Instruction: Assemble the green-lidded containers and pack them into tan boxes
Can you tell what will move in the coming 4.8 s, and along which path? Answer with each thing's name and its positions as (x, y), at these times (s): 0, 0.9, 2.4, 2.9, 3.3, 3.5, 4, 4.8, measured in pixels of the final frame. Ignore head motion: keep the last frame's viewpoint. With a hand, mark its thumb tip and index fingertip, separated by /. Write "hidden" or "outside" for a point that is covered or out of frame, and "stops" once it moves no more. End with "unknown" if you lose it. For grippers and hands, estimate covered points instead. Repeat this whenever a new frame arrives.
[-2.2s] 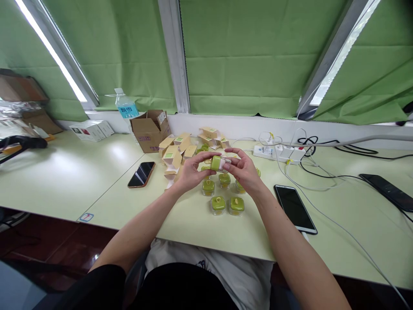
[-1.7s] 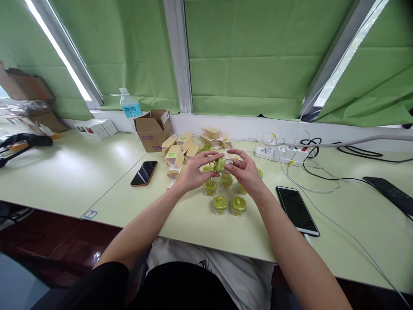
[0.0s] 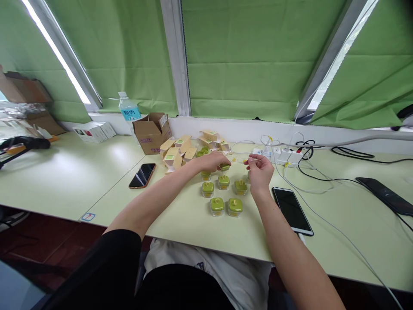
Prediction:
green square container lid: (199, 154) (199, 154) (197, 150) (194, 153) (207, 161) (215, 165) (216, 168) (218, 170)
left hand: (217, 169)/(228, 170) (195, 153)/(199, 152) (197, 150)/(193, 152) (201, 158)/(193, 154) unknown

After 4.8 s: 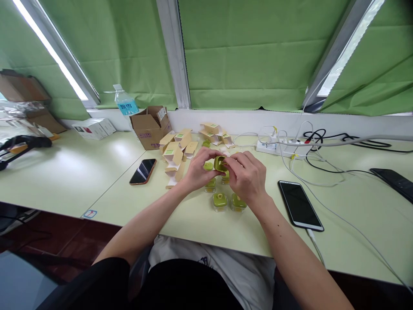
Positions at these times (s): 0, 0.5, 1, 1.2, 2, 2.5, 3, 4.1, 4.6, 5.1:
green square container lid: (219, 164) (220, 165) (220, 166) (219, 164) (219, 160) (219, 162) (220, 161) (210, 151) stops
small pale yellow loop handle: hidden hidden hidden hidden (207, 165) (206, 165) (207, 165) (203, 150) stops
left hand: (225, 170)/(223, 157) (223, 168)/(224, 155) (223, 169)/(224, 157) (224, 169)/(222, 155) (224, 168)/(220, 153) (221, 168)/(220, 154) (219, 166)/(220, 153) (214, 156)/(212, 145) (213, 157)/(210, 140) (215, 156)/(210, 142)
right hand: (231, 162)/(223, 164) (230, 162)/(224, 165) (231, 162)/(223, 166) (230, 163)/(220, 162) (223, 168)/(216, 162) (222, 169)/(215, 168) (222, 168)/(215, 163) (243, 153)/(238, 155) (227, 155)/(224, 153) (228, 156)/(226, 155)

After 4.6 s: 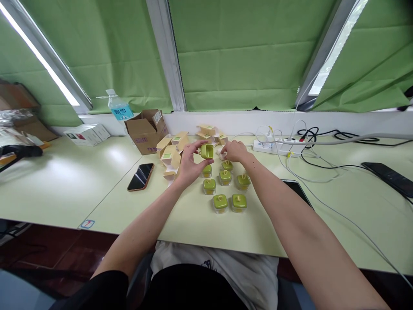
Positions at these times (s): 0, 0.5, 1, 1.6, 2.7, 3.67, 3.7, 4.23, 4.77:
green square container lid: (207, 152) (207, 152) (211, 157) (218, 164) (217, 162) (222, 164) (222, 164) (216, 162) (217, 166)
white egg-shaped insert: (224, 155) (226, 154) (225, 158) (228, 164) (229, 163) (230, 165) (230, 165) (224, 163) (220, 162)
small pale yellow loop handle: (199, 151) (199, 151) (204, 157) (211, 163) (210, 162) (215, 164) (215, 164) hidden hidden
left hand: (211, 160)/(207, 142) (213, 159)/(208, 144) (217, 162)/(212, 149) (224, 171)/(223, 156) (227, 171)/(221, 155) (226, 168)/(226, 156) (226, 168)/(226, 156) (222, 166)/(221, 148) (214, 157)/(226, 154)
right hand: (225, 157)/(222, 155) (225, 158)/(224, 156) (221, 160)/(222, 154) (220, 162)/(224, 169) (223, 158)/(224, 164) (222, 158)/(222, 165) (222, 158)/(221, 164) (218, 156)/(217, 171) (218, 165)/(213, 154)

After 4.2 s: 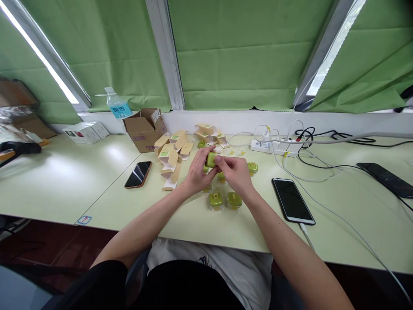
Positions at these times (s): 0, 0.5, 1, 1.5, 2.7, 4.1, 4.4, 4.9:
green square container lid: (212, 160) (212, 164) (210, 164) (212, 166) hidden (210, 153) (211, 156) (200, 147)
white egg-shaped insert: (217, 160) (214, 159) (216, 161) (217, 163) (219, 161) (216, 156) (217, 156) (206, 146)
left hand: (218, 164)/(217, 147) (209, 154)/(222, 153) (214, 151)/(215, 163) (215, 155)/(214, 164) (220, 155)/(214, 166) (211, 158)/(216, 148) (214, 162)/(216, 149) (205, 152)/(201, 139)
right hand: (213, 154)/(213, 169) (214, 163)/(209, 152) (215, 163)/(212, 157) (216, 167)/(216, 166) (217, 162)/(219, 162) (218, 161)/(217, 141) (221, 158)/(214, 151) (244, 150)/(238, 147)

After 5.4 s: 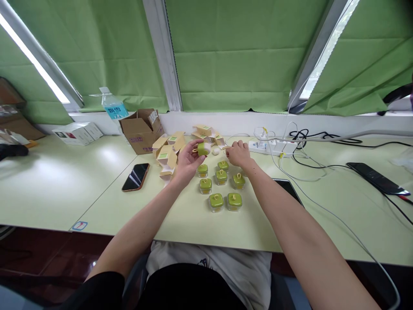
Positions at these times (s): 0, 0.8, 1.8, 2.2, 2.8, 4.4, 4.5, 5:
green square container lid: (201, 150) (204, 152) (214, 162) (217, 164) (234, 148) (235, 160) stops
white egg-shaped insert: (207, 149) (211, 152) (220, 162) hidden hidden hidden hidden hidden
clear plastic container base: (228, 152) (231, 155) (222, 162) (222, 166) (235, 153) (236, 165) stops
small pale yellow loop handle: (195, 151) (196, 153) (207, 162) (211, 162) (234, 145) (236, 158) (236, 158) hidden
left hand: (207, 156)/(202, 142) (209, 160)/(203, 143) (213, 170)/(217, 153) (213, 169)/(222, 154) (193, 152)/(198, 148) unknown
right hand: (229, 157)/(227, 156) (225, 160)/(226, 146) (218, 168)/(214, 153) (218, 169)/(213, 156) (231, 155)/(233, 145) (249, 160)/(248, 163) (247, 161)/(246, 163) (233, 161)/(231, 159)

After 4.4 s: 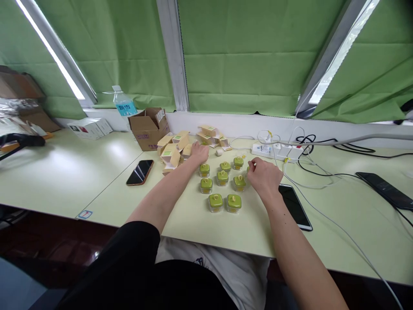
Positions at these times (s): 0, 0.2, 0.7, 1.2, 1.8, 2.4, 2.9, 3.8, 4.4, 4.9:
green square container lid: (202, 146) (202, 146) (202, 146) (208, 144) (213, 142) (221, 160) (218, 167) (218, 174) (219, 176) (218, 178)
small pale yellow loop handle: hidden hidden (236, 161) (240, 160) (239, 161) (221, 169) (223, 161) (221, 171) hidden hidden
right hand: (252, 163)/(251, 166) (250, 163)/(248, 166) (236, 163)/(233, 160) (241, 161)/(240, 160) (238, 161)/(238, 160) (225, 166)/(223, 169) (231, 168)/(220, 163) (227, 170)/(221, 173) (226, 171)/(222, 177) (225, 172)/(222, 181)

